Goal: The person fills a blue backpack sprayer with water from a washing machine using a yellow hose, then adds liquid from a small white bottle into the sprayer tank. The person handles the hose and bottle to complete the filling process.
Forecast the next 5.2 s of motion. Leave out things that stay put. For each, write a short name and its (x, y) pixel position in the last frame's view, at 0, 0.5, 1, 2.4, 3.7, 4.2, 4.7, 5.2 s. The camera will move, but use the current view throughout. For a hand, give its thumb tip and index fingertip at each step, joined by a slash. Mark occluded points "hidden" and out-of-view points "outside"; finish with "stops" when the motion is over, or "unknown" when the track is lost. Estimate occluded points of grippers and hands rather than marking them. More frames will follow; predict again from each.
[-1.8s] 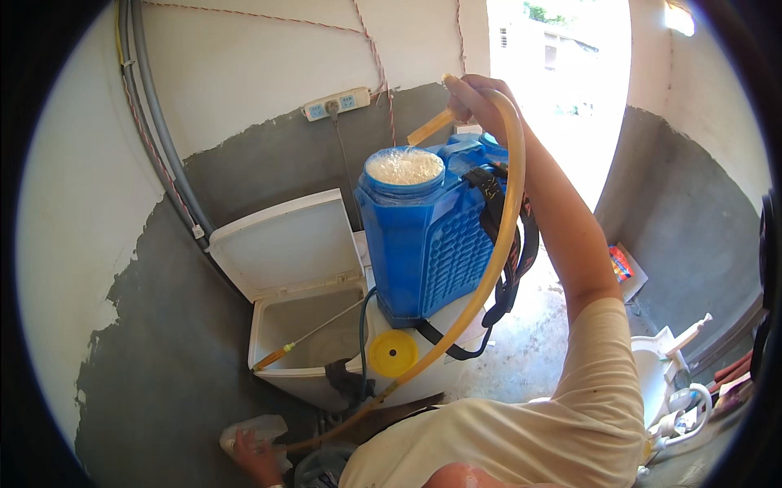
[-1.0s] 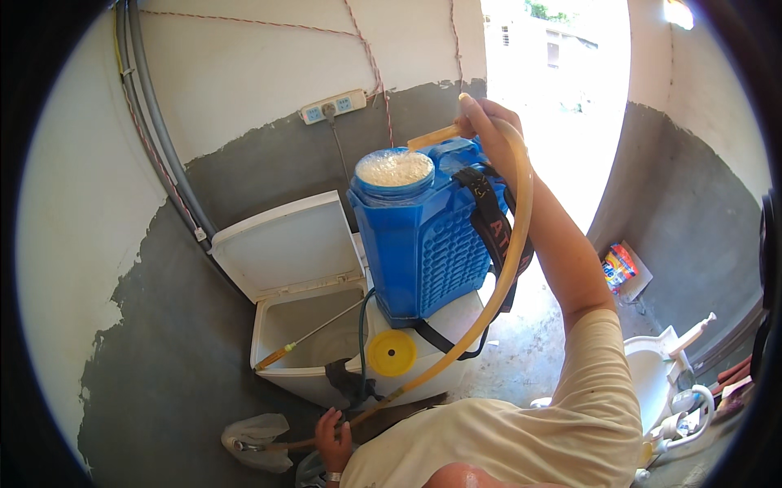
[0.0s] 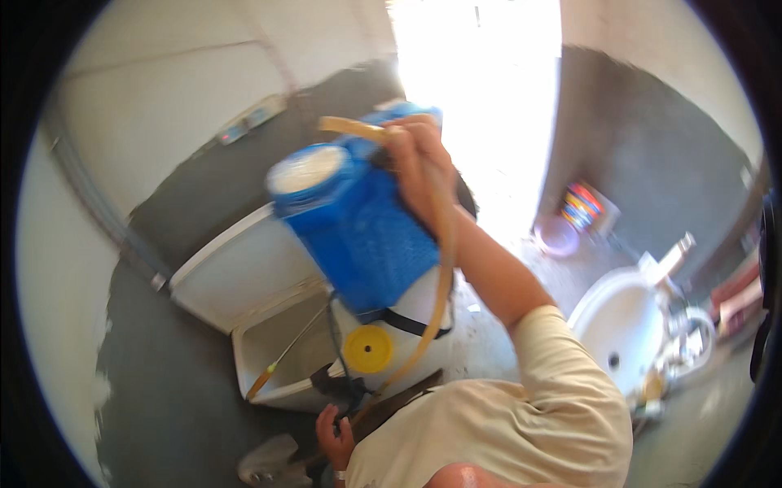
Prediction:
yellow rubber hose: (445, 281) (533, 360) (538, 333) (551, 315) (544, 303) (543, 302) (524, 313) (492, 342)
small white bottle: hidden (634, 407) (634, 407) (577, 350) (565, 341) (565, 346) (548, 369) (528, 394)
dark green bottle cap: hidden (646, 405) (646, 405) (622, 339) (650, 361) hidden hidden hidden
left hand: (345, 419)/(336, 409) (397, 368)/(399, 346) (536, 362)/(535, 376) (560, 367)/(570, 335) (554, 363)/(564, 329) (554, 370)/(564, 334) (536, 396)/(553, 356) (515, 421)/(534, 376)
right hand: (403, 136)/(398, 140) (524, 251)/(531, 252) (587, 311)/(602, 293) (601, 351)/(606, 324) (638, 371)/(646, 358) (614, 395)/(625, 386) (583, 330)/(589, 302) (484, 353)/(477, 343)

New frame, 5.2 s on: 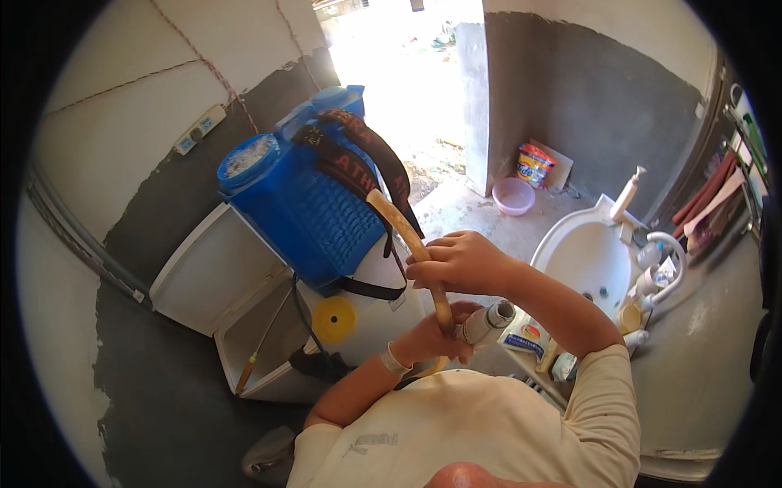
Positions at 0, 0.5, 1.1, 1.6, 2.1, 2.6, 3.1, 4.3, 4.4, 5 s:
yellow rubber hose: (430, 274) (386, 287) (389, 286) (475, 234) (398, 187) (355, 170) (355, 162) (354, 166) (354, 166) (345, 179)
small white bottle: (484, 325) (448, 315) (448, 305) (324, 298) (183, 211) (206, 174) (200, 157) (219, 163) (217, 163) (218, 150)
left hand: (473, 351)/(485, 306) (445, 356)/(466, 298) (420, 309)/(466, 289) (337, 315)/(329, 280) (197, 231)/(182, 205) (200, 196)/(196, 162) (186, 175)/(195, 140) (201, 178)/(209, 153) (200, 179)/(208, 154) (203, 168)/(206, 141)
right hand: (425, 286)/(413, 275) (388, 284)/(379, 276) (377, 275)/(359, 257) (388, 83)/(386, 89) (283, 67)/(292, 80) (252, 104)/(263, 112) (255, 101)/(264, 109) (259, 110)/(267, 114) (259, 110)/(267, 114) (250, 121)/(240, 119)

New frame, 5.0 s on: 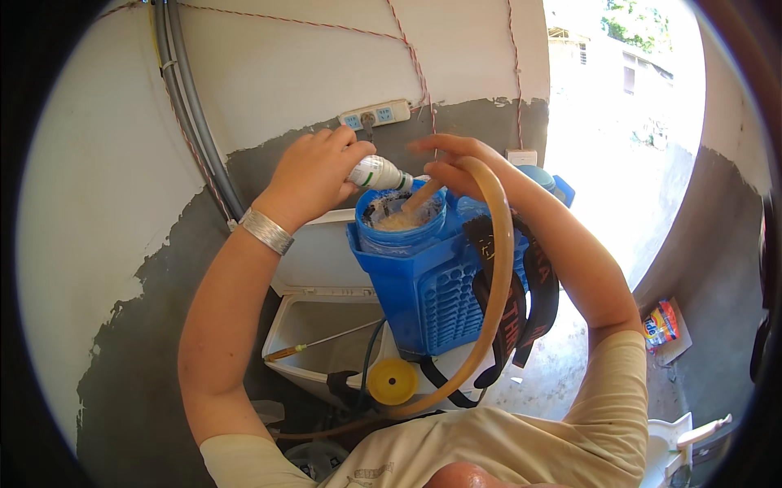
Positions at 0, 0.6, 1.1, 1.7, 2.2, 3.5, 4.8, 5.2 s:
yellow rubber hose: (496, 307) (473, 313) (478, 316) (458, 373) (479, 353) (494, 317) (503, 318) (504, 319)
small white bottle: (376, 173) (391, 154) (400, 148) (429, 129) (442, 131) (350, 185) (358, 186) (352, 182)
left hand: (349, 184)/(367, 154) (381, 170)/(393, 137) (411, 165)/(399, 129) (179, 372)/(175, 372) (245, 423)/(233, 419) (336, 184)/(333, 163) (353, 207)/(365, 173) (349, 204)/(359, 168)
right hand: (431, 165)/(420, 151) (395, 181)/(394, 152) (398, 180)/(406, 168) (426, 159)/(441, 156) (433, 154)/(447, 163) (431, 161)/(444, 173) (449, 126)/(459, 145) (450, 138)/(462, 153)

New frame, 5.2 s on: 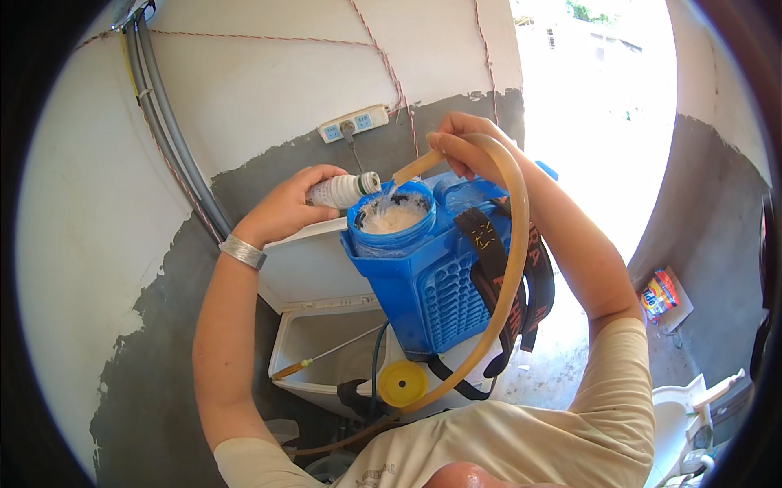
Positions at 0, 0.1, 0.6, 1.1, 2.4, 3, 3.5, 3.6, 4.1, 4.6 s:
left hand: (340, 213)/(345, 177) (334, 206)/(336, 172) (326, 212)/(329, 174) (321, 197)/(341, 169) (342, 216)/(348, 179) (342, 216)/(348, 179) (322, 200)/(345, 171) (321, 197)/(345, 168) (318, 193)/(343, 165) (328, 204)/(342, 168)

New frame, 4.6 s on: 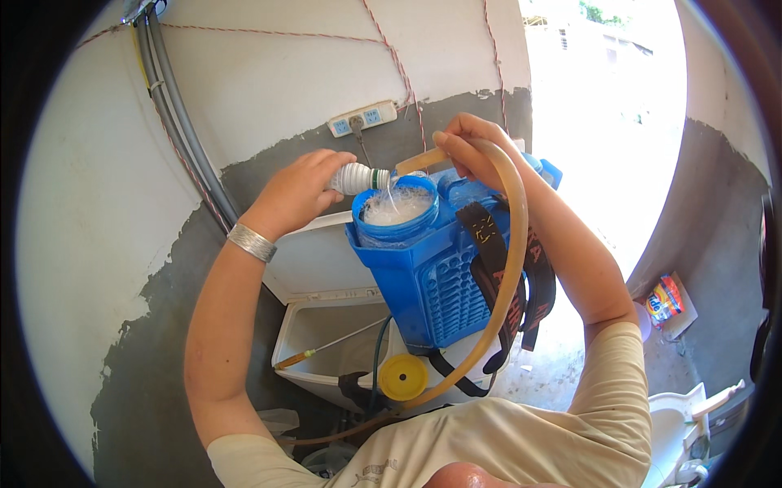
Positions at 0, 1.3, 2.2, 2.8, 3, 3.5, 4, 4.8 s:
small white bottle: (353, 178) (306, 202) (350, 183) (356, 177) (359, 183) (357, 182) (357, 183) (312, 206)
left hand: (335, 195)/(350, 160) (307, 210)/(302, 192) (329, 192)/(348, 165) (340, 191)/(353, 160) (350, 201)/(357, 167) (350, 201)/(356, 168) (352, 203)/(355, 167) (314, 220)/(312, 198)

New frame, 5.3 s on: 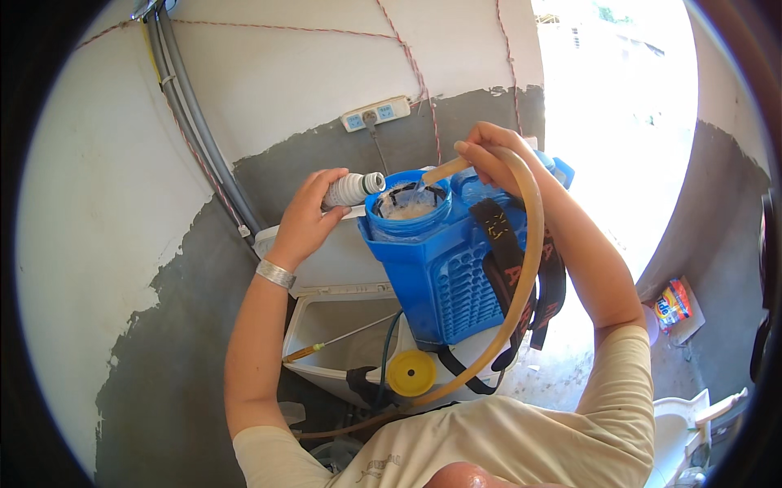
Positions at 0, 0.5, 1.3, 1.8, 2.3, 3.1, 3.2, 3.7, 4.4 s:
small white bottle: (349, 189) (365, 177) (369, 173) (368, 177) (367, 178) (363, 177) (357, 177) (338, 184) (359, 175)
left hand: (346, 211)/(346, 173) (343, 182)/(367, 158) (352, 186)/(367, 154) (362, 197)/(368, 163) (362, 197)/(368, 163) (362, 198)/(365, 165) (358, 197)/(359, 167) (342, 201)/(338, 172) (337, 181)/(359, 158)
right hand: (459, 147)/(471, 156) (460, 149)/(471, 157) (460, 143)/(470, 153) (450, 133)/(461, 145) (448, 135)/(458, 147) (449, 137)/(457, 149) (450, 139)/(458, 152) (450, 147)/(460, 160) (452, 151)/(459, 163)

